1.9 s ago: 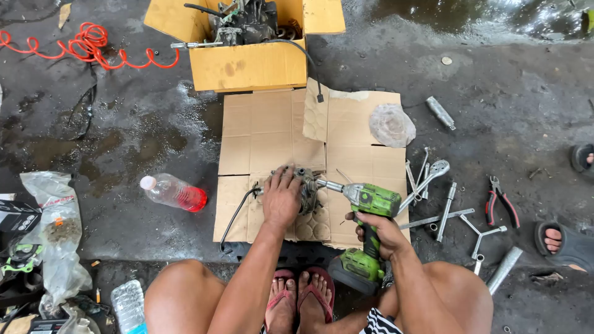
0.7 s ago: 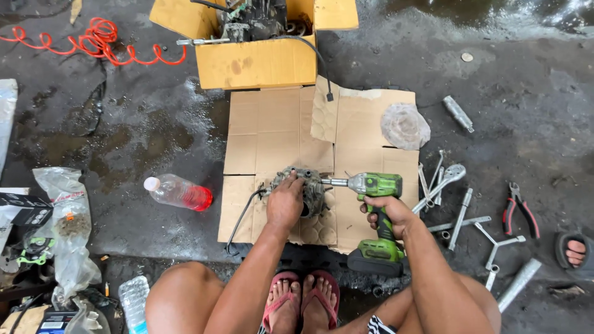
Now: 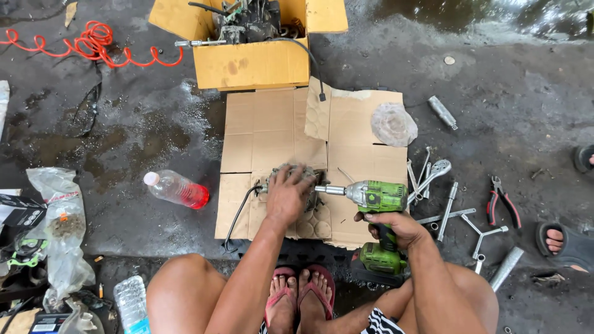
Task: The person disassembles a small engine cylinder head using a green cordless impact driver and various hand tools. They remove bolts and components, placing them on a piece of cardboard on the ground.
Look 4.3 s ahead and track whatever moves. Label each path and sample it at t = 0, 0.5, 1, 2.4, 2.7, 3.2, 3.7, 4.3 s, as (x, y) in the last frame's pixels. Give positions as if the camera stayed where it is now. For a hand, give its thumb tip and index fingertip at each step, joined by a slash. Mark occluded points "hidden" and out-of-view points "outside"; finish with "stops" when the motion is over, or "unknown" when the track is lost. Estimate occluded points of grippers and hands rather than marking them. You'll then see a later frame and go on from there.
green cordless impact driver: (382, 217) (383, 217) (422, 198) (411, 227) stops
chrome deep socket: (330, 189) (330, 192) (388, 154) (397, 180) stops
left hand: (310, 192)/(315, 180) (315, 194)/(318, 183) (322, 195)/(318, 185) (256, 232)/(258, 213) (243, 233)/(245, 214) (249, 232)/(251, 213) (246, 233)/(247, 213) (242, 232)/(244, 212)
right hand: (362, 213)/(361, 216) (365, 223)/(364, 217) (396, 207)/(403, 194) (336, 168)/(336, 161) (342, 172)/(337, 166) (338, 167)/(342, 166) (334, 182)/(329, 174) (329, 169)/(330, 168)

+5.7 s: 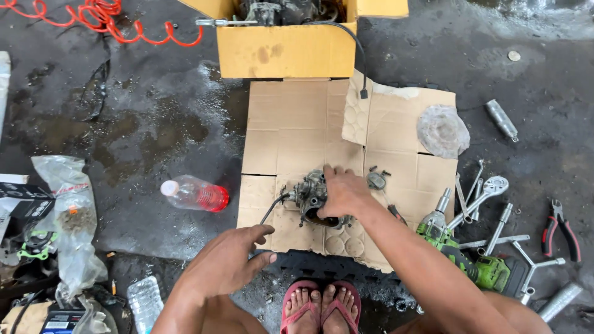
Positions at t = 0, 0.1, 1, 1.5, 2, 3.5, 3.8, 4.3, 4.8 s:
green cordless impact driver: (457, 258) (457, 258) (457, 258) (457, 258) (457, 258) (417, 278) (412, 273) (402, 273) (398, 279)
engine cylinder head: (322, 198) (319, 202) (332, 217) (321, 227) (322, 220) (317, 220) (315, 219) stops
metal intake fitting with black hose: (281, 199) (280, 202) (329, 167) (379, 241) (388, 224) (384, 218) (378, 216) (376, 227) (370, 222)
chrome deep socket: (444, 199) (444, 199) (444, 199) (444, 199) (444, 199) (366, 248) (361, 238) (356, 251) (352, 249)
left hand: (274, 258)/(273, 230) (271, 259)/(269, 230) (243, 253)/(243, 229) (254, 253)/(253, 230) (286, 242)/(280, 217) (333, 207)/(312, 192) (332, 202)/(311, 190) (329, 210)/(311, 196) (323, 205)/(307, 194)
right hand: (318, 218)/(326, 167) (320, 217)/(326, 175) (333, 229)/(355, 230) (324, 230)/(320, 243) (333, 245)/(340, 249) (397, 285)/(398, 278) (395, 278)/(394, 277) (389, 279)/(395, 269) (387, 292)/(391, 260)

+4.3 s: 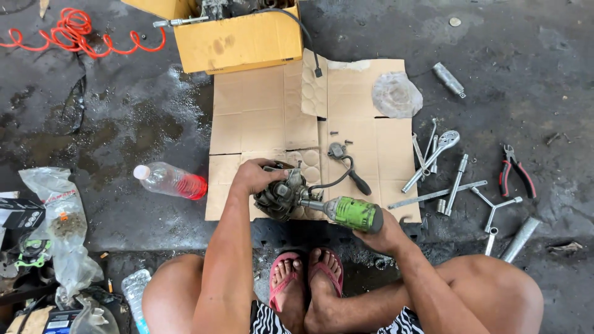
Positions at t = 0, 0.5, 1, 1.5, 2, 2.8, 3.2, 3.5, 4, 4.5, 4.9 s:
green cordless impact driver: (357, 218) (353, 222) (359, 215) (357, 214) (364, 211) (389, 193) (388, 194) (387, 194) (388, 200) (383, 209) (396, 216)
engine cylinder head: (281, 192) (279, 190) (277, 190) (277, 187) (276, 188) (282, 188) (289, 187) (293, 186) (290, 190) stops
metal intake fitting with black hose: (334, 183) (324, 179) (321, 181) (322, 179) (317, 180) (366, 152) stops
chrome deep socket: (314, 204) (308, 202) (307, 199) (304, 196) (309, 196) (358, 157) (369, 176) (365, 153) (360, 160) (336, 176) (345, 171)
left hand: (289, 174)/(276, 166) (283, 169)/(271, 165) (282, 169)/(270, 164) (280, 167)/(269, 163) (277, 166)/(269, 165) (283, 166)/(273, 160) (296, 167)/(283, 163) (304, 171)/(286, 159) (294, 166)/(284, 166) (313, 171)/(334, 151) (330, 161)/(343, 152)
right hand: (348, 225)/(354, 217) (345, 235)/(348, 209) (342, 230)/(347, 220) (341, 224)/(348, 224) (351, 224)/(348, 211) (387, 205)/(375, 168) (381, 181)/(382, 156) (368, 195)/(379, 168) (391, 211)/(382, 188) (388, 222)/(370, 192) (406, 231)/(383, 195)

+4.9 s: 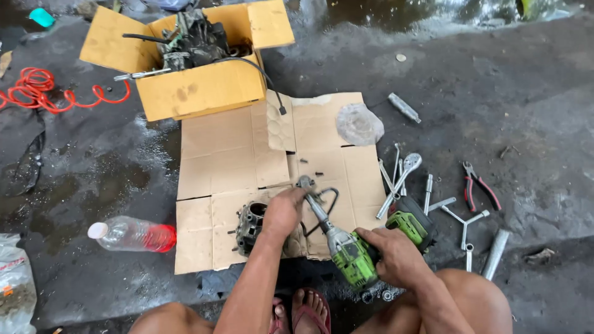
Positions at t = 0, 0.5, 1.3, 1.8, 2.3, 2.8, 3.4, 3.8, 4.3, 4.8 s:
green cordless impact driver: (373, 249) (376, 219) (420, 181) (381, 176) (388, 175) (341, 177) (339, 222) (331, 221) (340, 205) (342, 200)
metal intake fitting with black hose: (329, 193) (329, 193) (342, 187) (357, 185) (338, 182) (340, 182) (345, 182) stops
chrome deep socket: (316, 208) (342, 188) (339, 187) (329, 184) (316, 181) (301, 176) (269, 206) (269, 203) (287, 164) (305, 156)
left hand: (301, 198)/(313, 187) (333, 200)/(334, 195) (332, 200)/(332, 197) (353, 193)/(356, 184) (328, 200)/(324, 183) (309, 179)/(306, 170) (279, 212)/(269, 214) (269, 211)/(263, 204) (279, 238)/(251, 191) (264, 254)/(266, 213)
right hand: (385, 263)/(357, 228) (366, 238)/(386, 195) (394, 183)/(410, 182) (367, 189)/(381, 176) (368, 176)/(375, 167) (320, 185)/(323, 175) (325, 238)/(321, 223) (320, 240)/(312, 223) (318, 216)/(326, 201) (329, 206)/(334, 192)

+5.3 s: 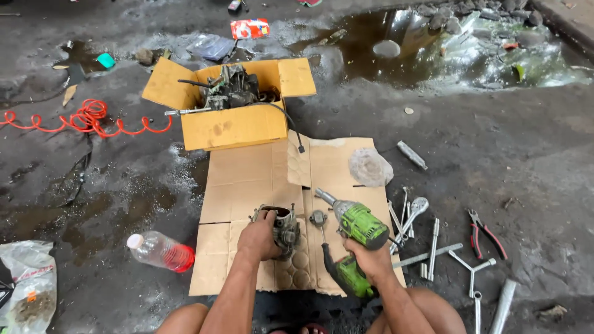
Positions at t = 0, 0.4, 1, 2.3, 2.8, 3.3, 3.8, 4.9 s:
green cordless impact driver: (359, 238) (354, 236) (345, 240) (344, 243) (343, 241) (349, 249) (353, 252) (345, 261)
chrome deep socket: (326, 196) (315, 210) (305, 216) (307, 216) (308, 213) (311, 217) (311, 220) (303, 231)
left hand: (281, 250)/(273, 215) (271, 233)/(277, 200) (279, 239)/(276, 203) (279, 239)/(277, 201) (278, 237)/(278, 199) (280, 240)/(277, 200) (294, 224)/(301, 215) (284, 236)/(280, 200)
right hand: (345, 242)/(349, 231) (341, 244)/(338, 236) (331, 245)/(332, 241) (332, 236)/(325, 237) (329, 234)/(329, 239) (337, 245)/(331, 248) (340, 252)/(332, 250) (332, 260)/(324, 262)

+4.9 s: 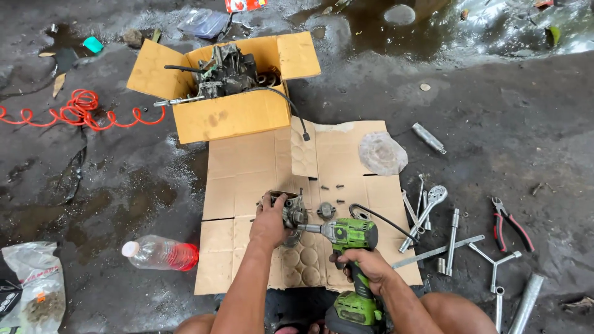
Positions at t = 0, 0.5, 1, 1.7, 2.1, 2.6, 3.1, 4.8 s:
green cordless impact driver: (355, 260) (354, 260) (352, 261) (362, 263) (384, 236) (491, 200) (496, 188) (491, 178)
chrome deep socket: (310, 228) (311, 228) (311, 228) (311, 233) (358, 187) (487, 143) (522, 141) (504, 129)
left hand: (290, 233)/(284, 195) (289, 232)/(283, 195) (289, 231)/(283, 194) (293, 235)/(288, 195) (290, 230)/(283, 196) (290, 230)/(283, 197) (289, 231)/(282, 198) (244, 263)/(239, 225)
right hand: (341, 259)/(333, 260) (338, 257)/(329, 261) (337, 253)/(336, 254) (348, 263)/(346, 261) (366, 231)/(375, 221) (476, 187)/(503, 180) (495, 175)/(492, 172) (316, 232)/(333, 215)

